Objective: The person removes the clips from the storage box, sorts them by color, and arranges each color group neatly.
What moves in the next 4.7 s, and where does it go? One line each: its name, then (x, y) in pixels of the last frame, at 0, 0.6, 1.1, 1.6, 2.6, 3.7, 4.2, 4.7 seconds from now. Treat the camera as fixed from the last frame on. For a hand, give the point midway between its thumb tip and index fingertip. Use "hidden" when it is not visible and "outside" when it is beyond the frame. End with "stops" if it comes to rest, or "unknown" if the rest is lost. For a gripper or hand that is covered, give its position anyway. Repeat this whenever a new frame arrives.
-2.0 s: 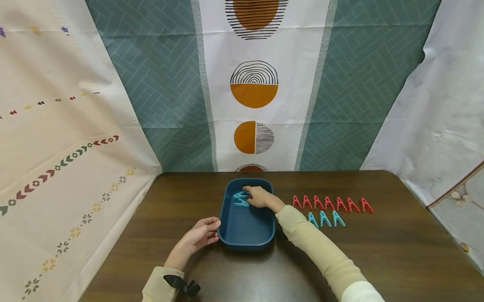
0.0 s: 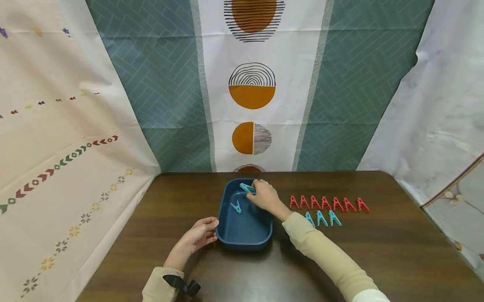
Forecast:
light blue clothes clip: (247, 188) (262, 189) (277, 198) (294, 208) (336, 216) (349, 220) (347, 220) hidden
right hand: (248, 192) (262, 193) (278, 204) (295, 213) (338, 222) (351, 227) (348, 223) (338, 227)

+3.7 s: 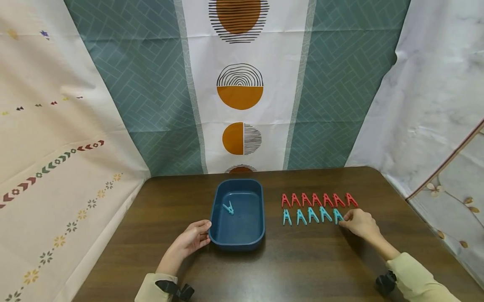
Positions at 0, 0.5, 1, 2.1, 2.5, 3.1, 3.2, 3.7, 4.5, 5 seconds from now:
right hand: (341, 223) (338, 218) (328, 223) (302, 200) (283, 200) (262, 202) (261, 203) (255, 203) (238, 207) (230, 207)

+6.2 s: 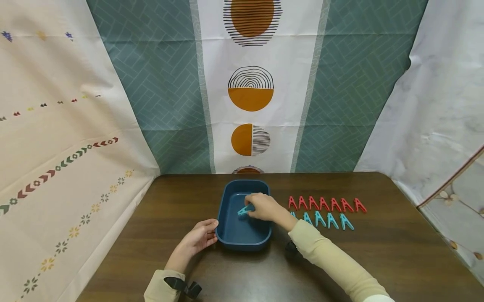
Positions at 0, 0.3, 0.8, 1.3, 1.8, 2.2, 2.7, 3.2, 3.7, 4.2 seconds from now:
light blue clothes clip: (245, 211) (248, 207) (253, 207) (263, 208) (273, 207) (282, 207) (298, 208) (315, 209) (332, 213) (345, 215)
right hand: (245, 211) (248, 209) (253, 208) (263, 210) (275, 209) (282, 208) (298, 208) (315, 211) (332, 216) (345, 220)

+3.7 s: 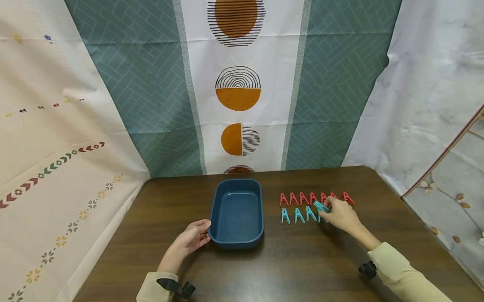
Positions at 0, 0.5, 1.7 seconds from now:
light blue clothes clip: (321, 207) (334, 208) (345, 211)
right hand: (321, 211) (334, 214) (346, 216)

